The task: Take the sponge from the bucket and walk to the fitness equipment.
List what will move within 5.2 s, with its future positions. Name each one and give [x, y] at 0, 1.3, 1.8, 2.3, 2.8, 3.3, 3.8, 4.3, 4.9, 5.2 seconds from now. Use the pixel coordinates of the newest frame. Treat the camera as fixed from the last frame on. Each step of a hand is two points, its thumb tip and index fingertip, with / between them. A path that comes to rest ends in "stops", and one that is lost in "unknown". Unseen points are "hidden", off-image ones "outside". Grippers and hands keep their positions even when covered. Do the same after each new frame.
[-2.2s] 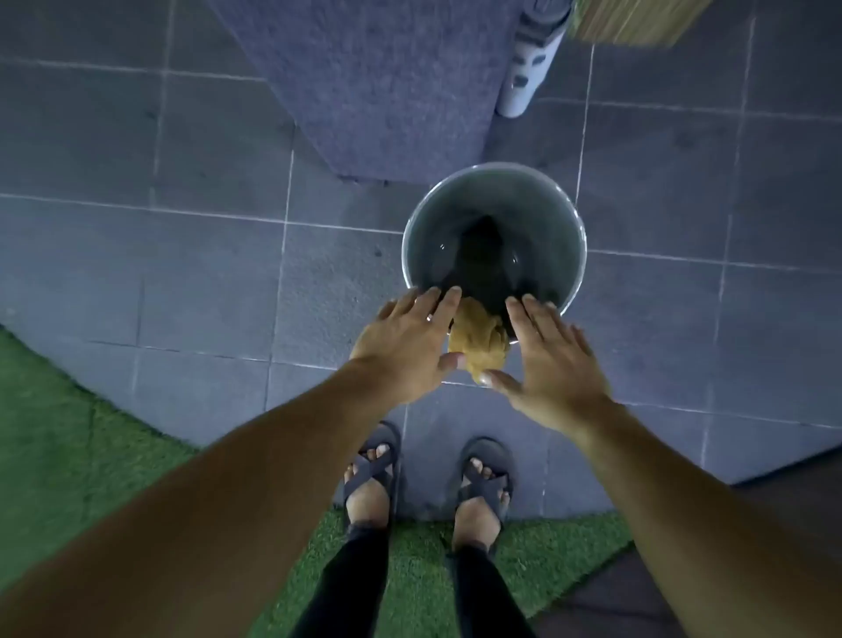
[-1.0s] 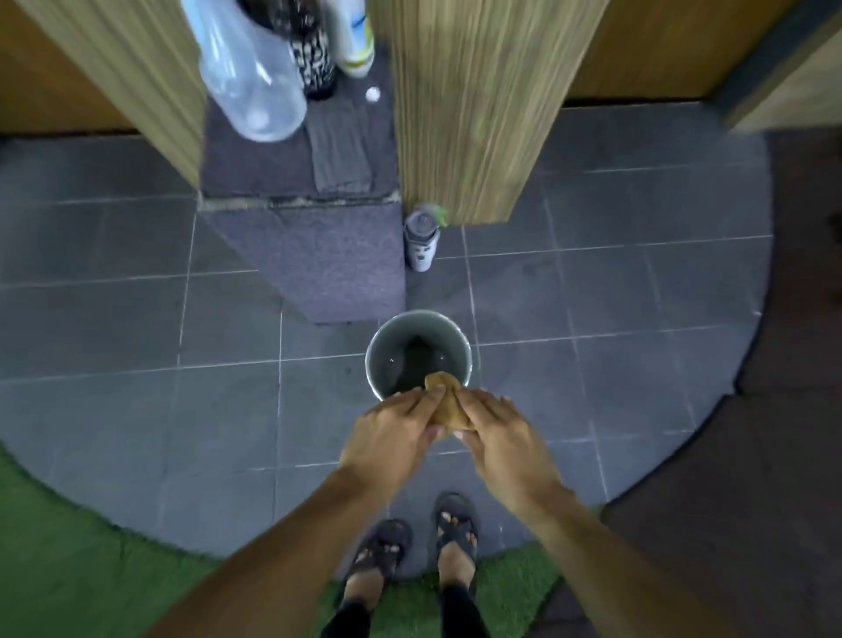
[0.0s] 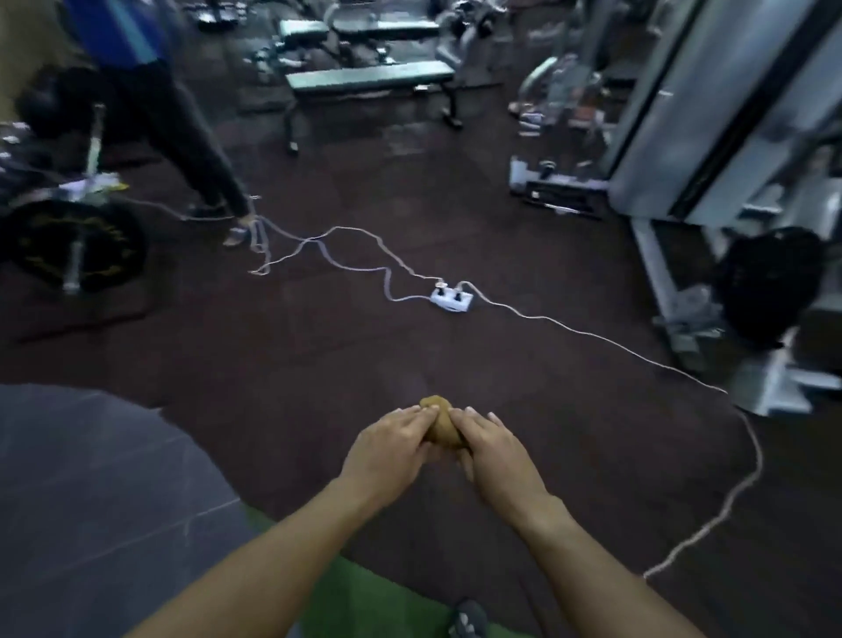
yellow-brown sponge cloth: [442, 421] outside outside outside outside outside outside outside outside outside
left hand: [438, 441]/[431, 410] outside outside outside outside outside outside outside outside outside
right hand: [464, 443]/[448, 409] outside outside outside outside outside outside outside outside outside

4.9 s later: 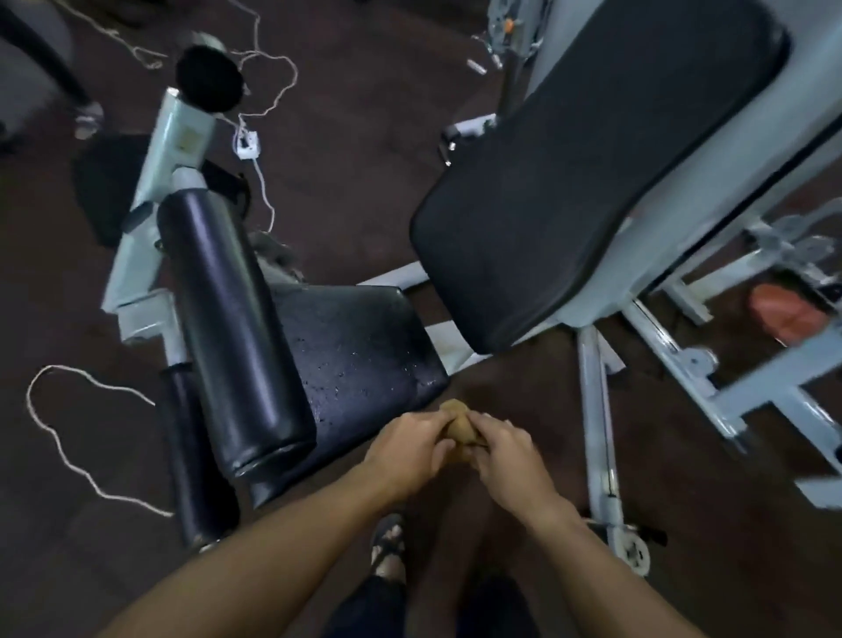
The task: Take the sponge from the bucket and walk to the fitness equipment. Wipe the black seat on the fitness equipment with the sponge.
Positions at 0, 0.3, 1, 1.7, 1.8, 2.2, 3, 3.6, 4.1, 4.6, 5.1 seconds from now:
yellow-brown sponge cloth: [459, 428] [442, 395] [394, 353] [394, 368] [394, 367] [388, 360] [386, 357] [416, 336] [403, 385] [394, 339] [399, 337]
left hand: [453, 443]/[456, 418] [440, 404]/[438, 379] [397, 366]/[389, 342] [394, 384]/[383, 353] [390, 376]/[378, 348] [360, 361]/[343, 342] [361, 359]/[345, 339] [359, 360]/[343, 342] [352, 358]/[337, 341] [335, 345]/[321, 324] [335, 344]/[319, 324]
right hand: [470, 451]/[460, 411] [453, 409]/[439, 381] [406, 369]/[394, 341] [399, 383]/[391, 351] [398, 377]/[394, 348] [375, 372]/[378, 348] [379, 372]/[372, 351] [410, 329]/[412, 314] [401, 401]/[390, 381] [382, 332]/[387, 311] [393, 335]/[393, 317]

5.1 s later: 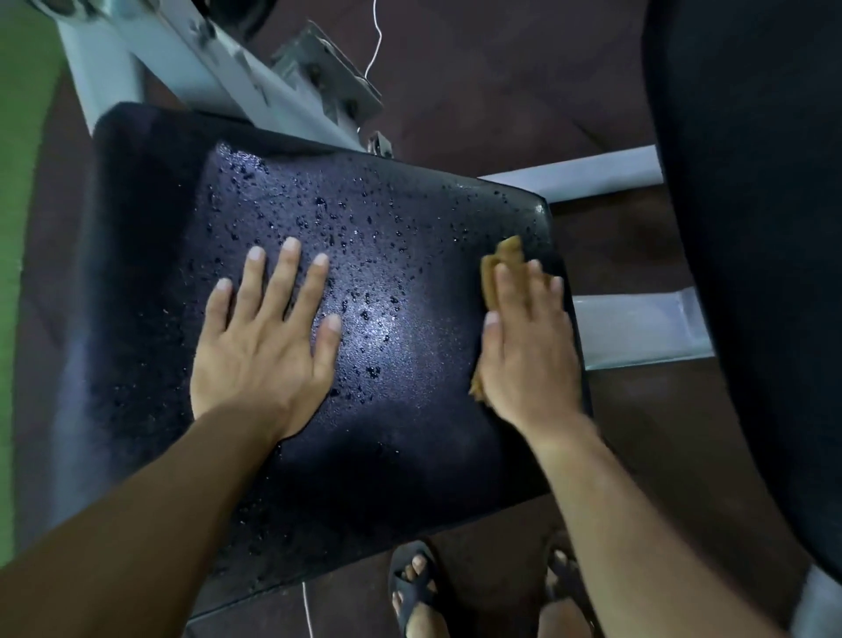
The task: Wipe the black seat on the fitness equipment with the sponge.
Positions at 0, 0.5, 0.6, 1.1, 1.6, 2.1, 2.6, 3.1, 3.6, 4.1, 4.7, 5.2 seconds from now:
yellow-brown sponge cloth: [504, 320] [445, 209] [399, 221] [508, 259] [404, 341] [451, 284] [544, 411] [364, 436] [434, 403] [425, 464] [315, 391] [359, 289]
left hand: [331, 314]/[312, 252] [331, 311]/[313, 248] [331, 312]/[313, 249] [331, 317]/[309, 259] [331, 316]/[304, 259] [334, 319]/[310, 255] [327, 363]/[305, 297] [297, 447]/[288, 377] [244, 499]/[238, 425] [210, 447]/[198, 373] [219, 432]/[208, 361] [231, 369]/[218, 299]
right hand: [491, 314]/[504, 267] [431, 202]/[436, 165] [383, 227]/[383, 181] [497, 248]/[511, 209] [392, 365]/[380, 307] [434, 288]/[440, 240] [538, 410]/[541, 358] [346, 459]/[342, 398] [414, 384]/[432, 333] [419, 481]/[418, 416] [305, 404]/[296, 341] [334, 293]/[339, 236]

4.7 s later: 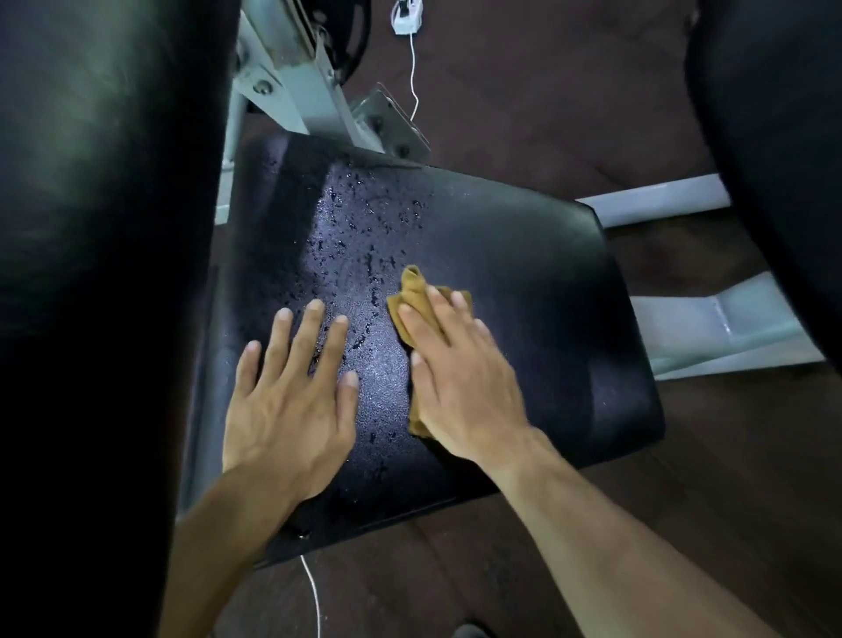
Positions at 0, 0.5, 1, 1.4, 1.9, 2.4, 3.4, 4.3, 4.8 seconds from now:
yellow-brown sponge cloth: [425, 345] [452, 268] [497, 231] [387, 205] [436, 235] [421, 263] [420, 233] [346, 239] [266, 205]
left hand: [348, 373]/[333, 320] [359, 321]/[349, 266] [358, 328]/[350, 280] [358, 327]/[347, 279] [358, 327]/[347, 279] [366, 324]/[350, 279] [455, 230]/[441, 187] [375, 234]/[367, 187] [282, 184]/[268, 154]
right hand: [419, 353]/[408, 303] [433, 270]/[436, 225] [486, 231]/[491, 199] [372, 218]/[363, 178] [417, 242]/[419, 199] [437, 242]/[425, 205] [473, 258]/[450, 213] [436, 257]/[418, 209] [440, 258]/[414, 209]

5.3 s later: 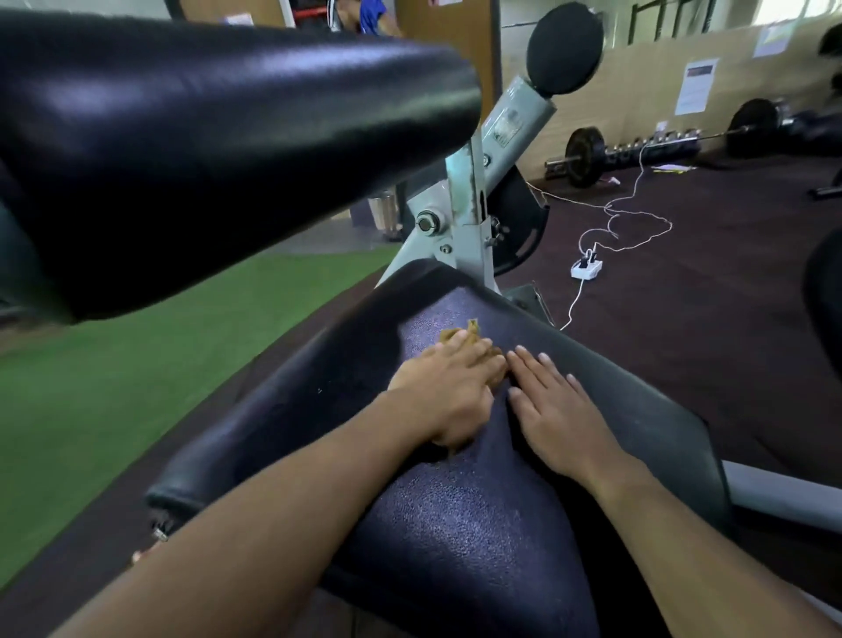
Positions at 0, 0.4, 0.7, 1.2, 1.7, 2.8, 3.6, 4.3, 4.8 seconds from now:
yellow-brown sponge cloth: [460, 375] [343, 358] [399, 419] [294, 388] [375, 448] [492, 437] [639, 436] [669, 545] [533, 437]
left hand: [488, 381]/[501, 349] [360, 352]/[368, 318] [437, 441]/[447, 389] [322, 371]/[331, 335] [409, 483]/[414, 424] [555, 454]/[532, 393] [456, 393]/[454, 350] [450, 394]/[451, 350] [450, 392]/[451, 349]
right hand: [514, 383]/[509, 349] [519, 396]/[515, 357] [513, 396]/[514, 357] [515, 398]/[516, 360] [514, 399]/[515, 362] [555, 382]/[544, 360] [621, 418]/[628, 385] [656, 552]/[638, 492] [519, 451]/[514, 403]

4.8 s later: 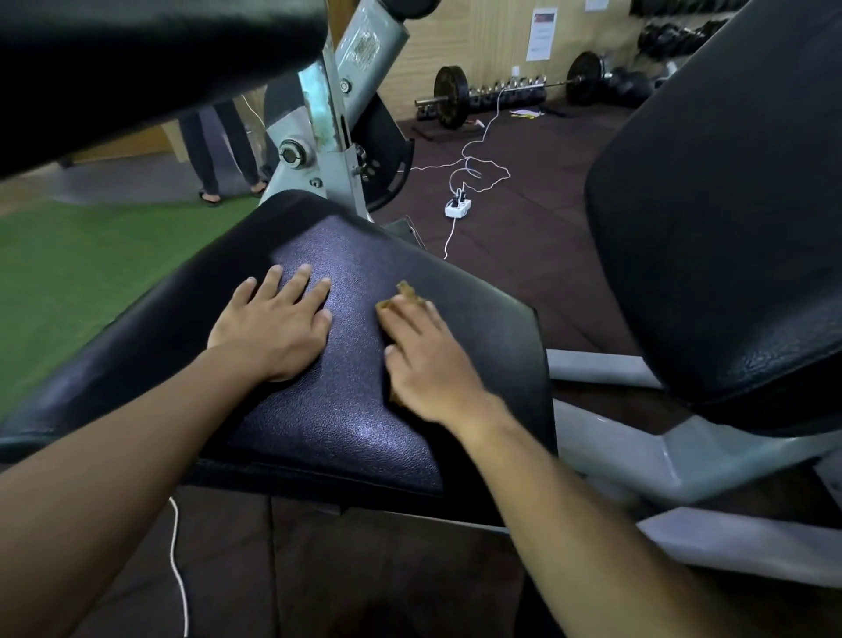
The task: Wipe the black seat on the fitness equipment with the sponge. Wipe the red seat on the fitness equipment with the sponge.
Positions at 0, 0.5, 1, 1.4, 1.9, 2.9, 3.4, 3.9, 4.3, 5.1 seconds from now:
yellow-brown sponge cloth: [404, 335] [448, 335] [415, 339] [415, 335] [419, 335] hidden hidden hidden hidden hidden
right hand: [393, 346]/[388, 311] [427, 330]/[442, 295] [396, 337]/[403, 303] [399, 333]/[403, 304] [411, 333]/[408, 316] unknown

